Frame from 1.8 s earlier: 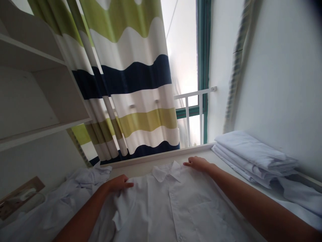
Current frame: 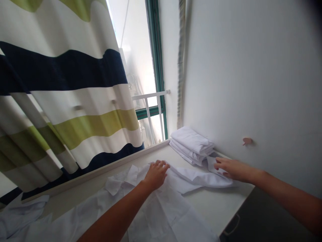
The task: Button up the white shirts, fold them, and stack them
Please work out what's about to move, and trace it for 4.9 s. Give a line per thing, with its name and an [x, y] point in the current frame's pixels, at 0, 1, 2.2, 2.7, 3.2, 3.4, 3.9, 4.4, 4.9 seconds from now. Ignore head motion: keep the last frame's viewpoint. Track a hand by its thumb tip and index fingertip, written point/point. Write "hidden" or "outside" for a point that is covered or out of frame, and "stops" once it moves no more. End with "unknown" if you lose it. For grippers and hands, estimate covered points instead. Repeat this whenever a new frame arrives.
white long-sleeved button-up shirt: [141, 218] [152, 215] [142, 235] outside outside outside outside outside outside
left hand: [168, 176]/[172, 168] [177, 156]/[178, 160] [168, 181]/[165, 168] [180, 181]/[175, 167] unknown

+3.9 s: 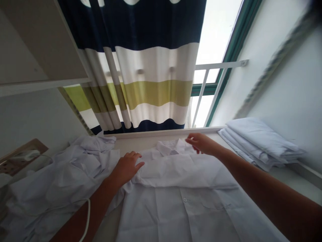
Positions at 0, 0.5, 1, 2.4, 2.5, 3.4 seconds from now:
left hand: [143, 162]/[141, 158] [147, 158]/[145, 159] [154, 169]/[155, 158] [138, 184]/[143, 182] [138, 183]/[141, 179] [111, 170]/[110, 164]
right hand: [185, 141]/[188, 144] [228, 175]/[227, 166] [216, 176]/[213, 160] unknown

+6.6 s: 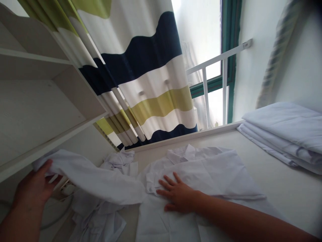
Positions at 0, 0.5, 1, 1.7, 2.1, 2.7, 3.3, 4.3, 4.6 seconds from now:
white long-sleeved button-up shirt: hidden hidden [194, 194] [194, 216] [213, 212] [196, 205] [193, 203] stops

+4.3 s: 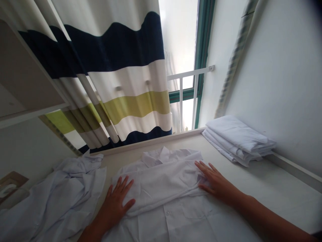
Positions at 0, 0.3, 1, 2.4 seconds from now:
left hand: [134, 199]/[133, 181] [133, 202]/[135, 186] [128, 204]/[132, 188] [126, 206]/[131, 188]
right hand: [200, 185]/[194, 165] [206, 182]/[199, 175] [213, 180]/[201, 174] [209, 182]/[202, 178]

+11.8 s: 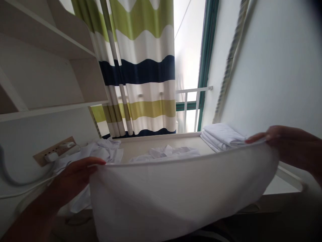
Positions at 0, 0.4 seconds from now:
white long-sleeved button-up shirt: [179, 188] [171, 169]
left hand: [96, 165]/[103, 165] [128, 143]/[131, 141]
right hand: [275, 136]/[264, 144] [199, 126]/[196, 127]

